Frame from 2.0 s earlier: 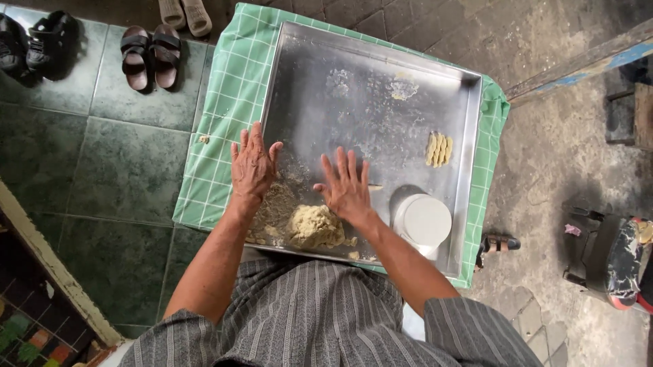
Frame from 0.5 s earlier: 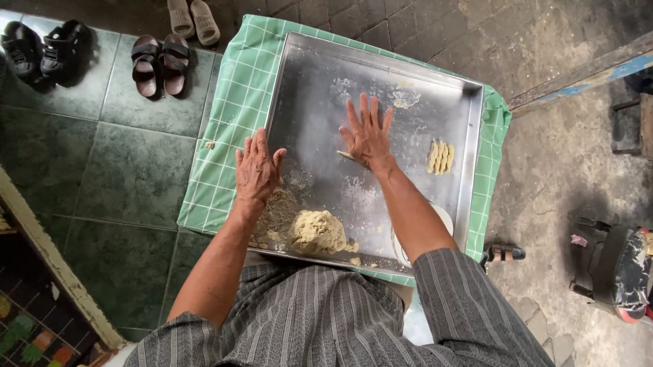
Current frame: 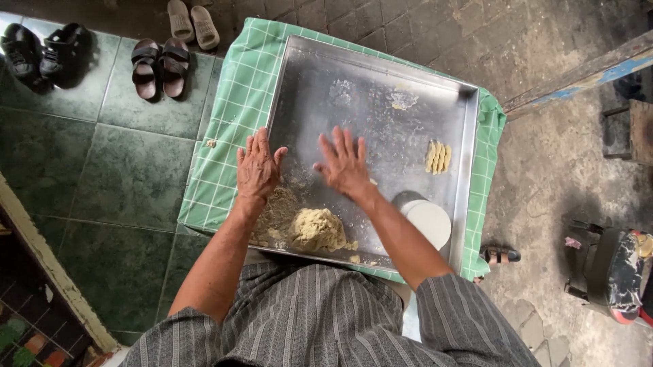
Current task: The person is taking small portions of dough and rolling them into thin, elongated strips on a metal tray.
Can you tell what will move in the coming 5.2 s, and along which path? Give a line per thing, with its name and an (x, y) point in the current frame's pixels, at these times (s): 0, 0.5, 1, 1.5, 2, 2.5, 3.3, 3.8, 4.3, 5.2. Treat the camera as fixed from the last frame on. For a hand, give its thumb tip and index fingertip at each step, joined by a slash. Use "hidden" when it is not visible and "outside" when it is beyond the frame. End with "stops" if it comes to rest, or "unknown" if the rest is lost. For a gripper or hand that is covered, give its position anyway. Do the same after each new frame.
thin dough strip: (363, 178) (348, 159) (360, 187) (350, 165) (350, 165) (350, 165) (350, 165) (365, 185) (350, 149) (345, 168)
right hand: (313, 165)/(321, 134) (318, 125)/(329, 92) (305, 183)/(311, 151) (321, 120)/(325, 94) (329, 182)/(336, 150) (335, 121)/(340, 96) (320, 118)/(323, 92) (310, 172)/(318, 140) (348, 149)/(354, 133) (340, 144)/(351, 121)

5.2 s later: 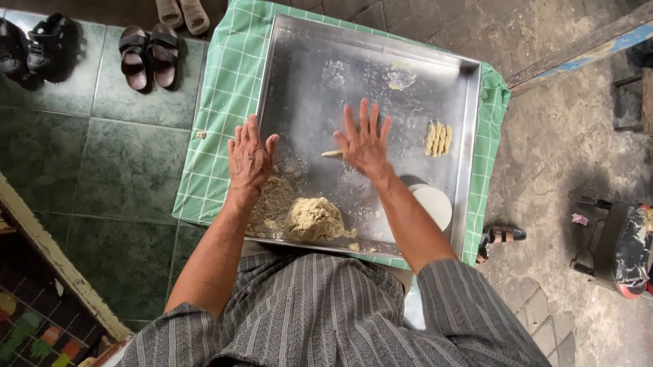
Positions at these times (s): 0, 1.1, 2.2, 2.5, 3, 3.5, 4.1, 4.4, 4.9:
thin dough strip: (342, 154) (345, 153) (346, 137) (346, 133) (337, 161) (340, 145) (345, 160) (341, 159) (342, 151)
left hand: (277, 135)/(252, 118) (278, 135)/(253, 117) (278, 136)/(254, 118) (277, 135)/(253, 117) (332, 142)/(323, 115) (343, 135)/(338, 108) (321, 169)/(330, 157) (320, 155)/(324, 156) (332, 173)/(338, 147)
right hand: (335, 129)/(346, 104) (331, 135)/(339, 106) (319, 111)/(321, 82) (346, 136)/(344, 129) (351, 140)/(364, 119) (344, 125)/(358, 103) (335, 196)/(342, 166) (357, 159)/(359, 157) (338, 172)/(349, 145)

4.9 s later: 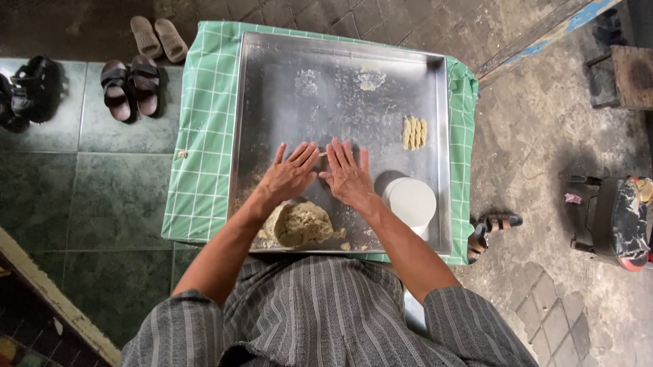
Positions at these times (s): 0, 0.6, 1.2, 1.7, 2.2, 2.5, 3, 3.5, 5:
thin dough strip: (322, 154) (321, 162) (319, 160) (327, 160) (325, 157) (324, 149) (323, 164) stops
left hand: (316, 177)/(319, 151) (308, 184)/(315, 162) (299, 158)/(299, 154) (325, 182)/(325, 155) (301, 158)/(303, 157) (311, 162)/(312, 142) (303, 189)/(310, 169) (304, 192)/(315, 172) (317, 186)/(316, 163)
right hand: (321, 175)/(329, 147) (313, 188)/(322, 158) (339, 156)/(342, 157) (326, 183)/(333, 153) (343, 156)/(347, 159) (327, 163)/(334, 142) (319, 199)/(328, 171) (321, 204)/(325, 178) (320, 187)/(331, 159)

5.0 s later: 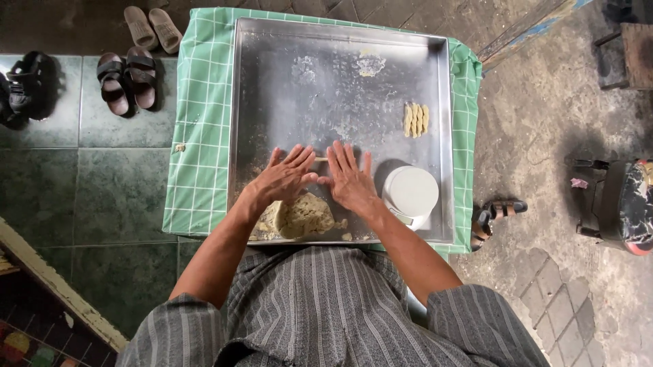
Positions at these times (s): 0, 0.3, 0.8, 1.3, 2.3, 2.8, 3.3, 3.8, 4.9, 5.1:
thin dough strip: (321, 159) (323, 168) (323, 137) (324, 153) (322, 141) (324, 148) (322, 161) (321, 150) (308, 152) (311, 153)
left hand: (316, 178)/(315, 155) (299, 176)/(307, 156) (305, 143)/(309, 126) (308, 179)/(316, 155) (295, 141)/(296, 138) (312, 166)/(319, 140) (303, 160)/(300, 159) stops
right hand: (320, 179)/(330, 150) (338, 178)/(342, 159) (341, 140)/(342, 126) (322, 190)/(331, 158) (345, 141)/(350, 142) (320, 167)/(332, 136) (341, 165)/(343, 165) (335, 164)/(337, 156) (309, 160)/(310, 143) (310, 162)/(310, 141)

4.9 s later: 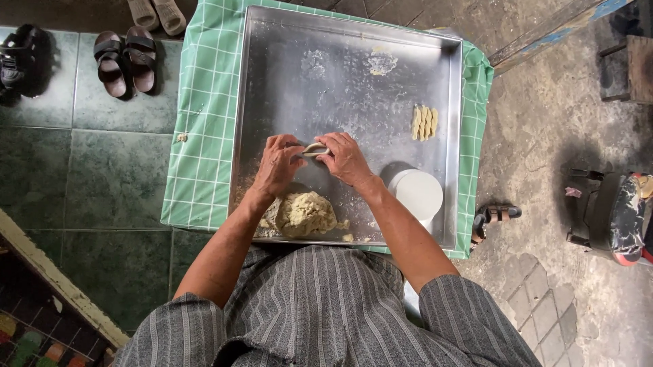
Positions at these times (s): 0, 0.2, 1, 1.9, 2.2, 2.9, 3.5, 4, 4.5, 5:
thin dough strip: (314, 150) (317, 151) (315, 151) (320, 160) (338, 144) (319, 147) (320, 147) (322, 151) (322, 152) (327, 161)
left hand: (304, 161)/(303, 150) (305, 158)/(304, 153) (307, 158)/(310, 146) (321, 157)/(322, 156) (306, 145)/(309, 137) (306, 156)/(308, 157) (309, 150)/(312, 144) (309, 155)/(310, 153) (308, 153)/(307, 153) (315, 170)/(319, 163)
right hand: (315, 158)/(316, 141) (316, 160)/(317, 138) (327, 150)/(325, 148) (332, 155)/(334, 135) (344, 136)/(337, 133) (322, 156)/(321, 155) (330, 150)/(330, 144) (329, 150)/(328, 150) (333, 153)/(330, 149) (337, 158)/(335, 157)

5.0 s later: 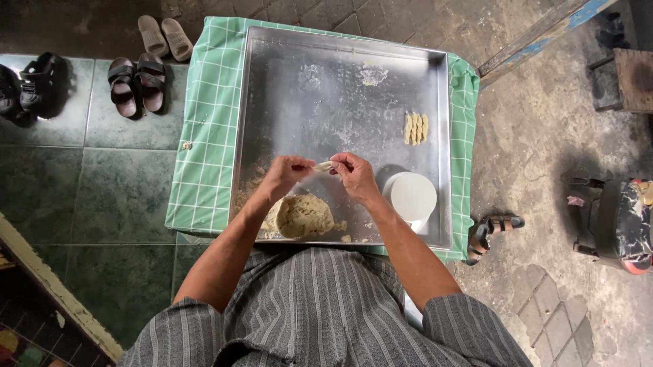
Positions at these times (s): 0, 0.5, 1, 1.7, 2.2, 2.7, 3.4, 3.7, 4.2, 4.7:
thin dough strip: (322, 165) (317, 172) (315, 172) (314, 175) (313, 172) (321, 170) (321, 174) (323, 176) (325, 181) (324, 182)
left hand: (311, 173)/(315, 167) (310, 174)/(314, 171) (302, 167)/(305, 168) (300, 177)/(301, 175) (300, 175)/(301, 173) (309, 173)/(310, 167) (310, 177)/(311, 172) (310, 180)/(312, 174) (311, 188)/(313, 182) (310, 188)/(311, 181)
right hand: (333, 162)/(330, 161) (327, 168)/(326, 166) (329, 166)/(323, 167) (324, 172)/(322, 169) (322, 174)/(320, 171) (334, 173)/(332, 168) (335, 174)/(334, 177) (338, 172)/(335, 173) (338, 176)/(336, 176) (339, 178)/(335, 183)

